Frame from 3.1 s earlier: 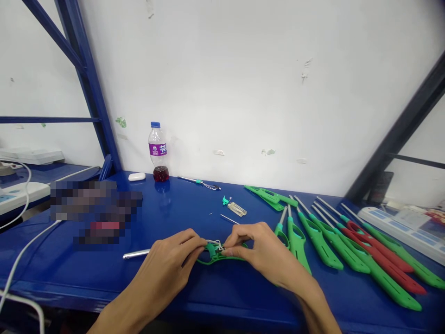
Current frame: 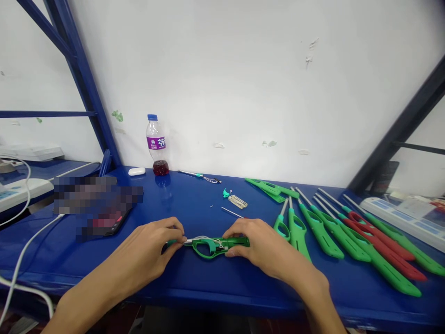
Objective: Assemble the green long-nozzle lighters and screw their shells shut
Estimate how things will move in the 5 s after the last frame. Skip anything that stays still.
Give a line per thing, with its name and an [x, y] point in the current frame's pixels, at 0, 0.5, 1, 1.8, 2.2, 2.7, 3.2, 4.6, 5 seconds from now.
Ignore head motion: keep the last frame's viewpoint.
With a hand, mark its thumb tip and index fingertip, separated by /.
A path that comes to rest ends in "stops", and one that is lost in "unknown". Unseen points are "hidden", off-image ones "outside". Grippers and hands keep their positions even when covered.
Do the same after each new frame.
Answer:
left hand: [181, 238]/[186, 249] [183, 239]/[187, 246] [183, 240]/[187, 245] [184, 234]/[188, 241] [184, 235]/[190, 243] [193, 234]/[194, 239] [199, 235]/[207, 241] [198, 236]/[210, 240] [197, 234]/[204, 242]

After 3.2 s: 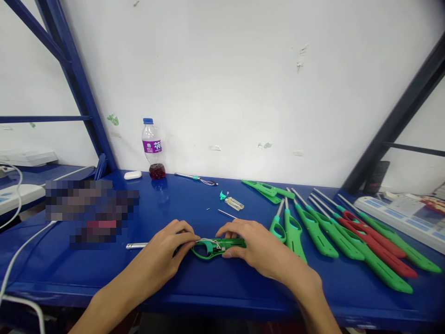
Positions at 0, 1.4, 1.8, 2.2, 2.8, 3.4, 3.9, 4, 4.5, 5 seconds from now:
left hand: [195, 239]/[204, 244] [194, 239]/[206, 243] [193, 237]/[200, 245] [192, 237]/[197, 246] [194, 232]/[195, 238] [193, 237]/[197, 243] [197, 242]/[202, 246] stops
right hand: [223, 254]/[216, 241] [223, 254]/[215, 245] [223, 255]/[218, 246] [223, 254]/[218, 246] [224, 256]/[216, 244] [209, 249]/[208, 251] [212, 240]/[206, 236] [211, 241]/[208, 243] stops

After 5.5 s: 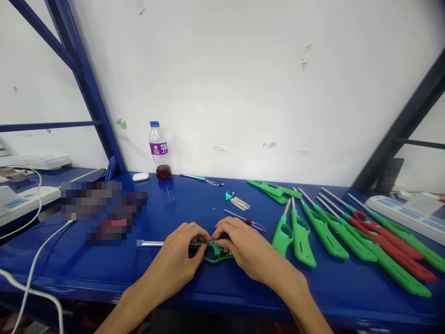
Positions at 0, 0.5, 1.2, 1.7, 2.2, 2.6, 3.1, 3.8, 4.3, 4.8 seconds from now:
open green long-nozzle lighter: [216, 250] [215, 251] [212, 252] [213, 252] [215, 254] [214, 253] [214, 261] [215, 260] [218, 263] [220, 263]
small clear gas canister: [239, 204] [239, 204] [239, 204] [239, 204] [239, 204] [239, 204] [239, 204] [236, 202] [236, 202] [240, 188]
left hand: [203, 242]/[209, 245] [203, 243]/[209, 247] [201, 239]/[210, 233] [189, 241]/[194, 249] [200, 243]/[207, 244] [205, 246]/[212, 245] [208, 246]/[218, 246] [210, 244]/[219, 251] [210, 245]/[221, 249] [210, 245]/[222, 247]
right hand: [219, 239]/[213, 242] [219, 240]/[215, 245] [221, 240]/[215, 248] [220, 240]/[215, 248] [218, 235]/[214, 241] [217, 234]/[212, 243] [215, 234]/[215, 249] [233, 194]/[235, 195] [232, 203]/[235, 196] [235, 191]/[238, 187]

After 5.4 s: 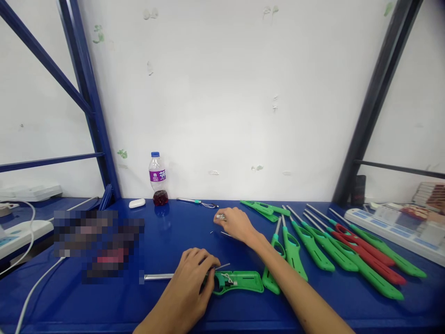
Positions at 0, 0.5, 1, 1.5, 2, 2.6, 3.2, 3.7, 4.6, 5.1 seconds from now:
small clear gas canister: [222, 217] [228, 212] [233, 208] [234, 214] [237, 224] [228, 247] [224, 242] [215, 253] [228, 241] [240, 257]
left hand: [212, 269]/[223, 272] [211, 268]/[223, 270] [211, 269]/[223, 263] [212, 268]/[224, 263] [204, 244]/[210, 237] [208, 255]/[218, 258] [205, 248]/[207, 256] [204, 249]/[207, 255] [201, 250]/[209, 251] [218, 270]/[226, 260]

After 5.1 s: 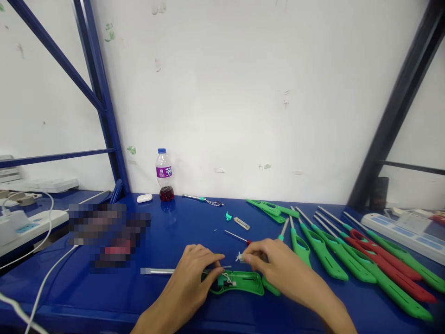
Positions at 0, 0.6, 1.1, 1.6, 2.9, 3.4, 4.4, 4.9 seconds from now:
small clear gas canister: [244, 257] [238, 266] [237, 266] [237, 266] [235, 268] [231, 268] [234, 264] [237, 265]
left hand: [221, 269]/[229, 259] [222, 267]/[225, 276] [221, 265]/[225, 274] [222, 265]/[227, 272] [221, 267]/[226, 274] [220, 267]/[225, 277] [218, 262]/[224, 271] [219, 263]/[224, 272]
right hand: [245, 254]/[243, 266] [237, 265]/[235, 275] [236, 266]/[235, 274] [234, 268]/[232, 275] [234, 273]/[230, 276] [231, 269]/[230, 281] [231, 272]/[231, 272] [230, 270]/[230, 274]

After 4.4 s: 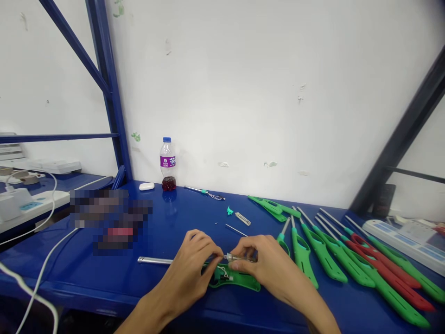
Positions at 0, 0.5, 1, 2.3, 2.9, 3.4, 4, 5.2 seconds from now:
open green long-nozzle lighter: [220, 275] [221, 275] [223, 276] [219, 268] [215, 261] [217, 260] [217, 260] [216, 255]
left hand: [219, 253]/[225, 262] [220, 255]/[225, 263] [222, 253]/[227, 258] [211, 277]/[220, 262] [205, 267]/[219, 257] [205, 265]/[224, 264] [205, 265]/[224, 264] [190, 246]/[196, 246]
right hand: [231, 264]/[231, 264] [230, 263]/[230, 266] [233, 262]/[233, 261] [231, 260]/[233, 270] [229, 253]/[225, 257] [232, 252]/[224, 264] [234, 255]/[223, 263] [254, 239]/[247, 236]

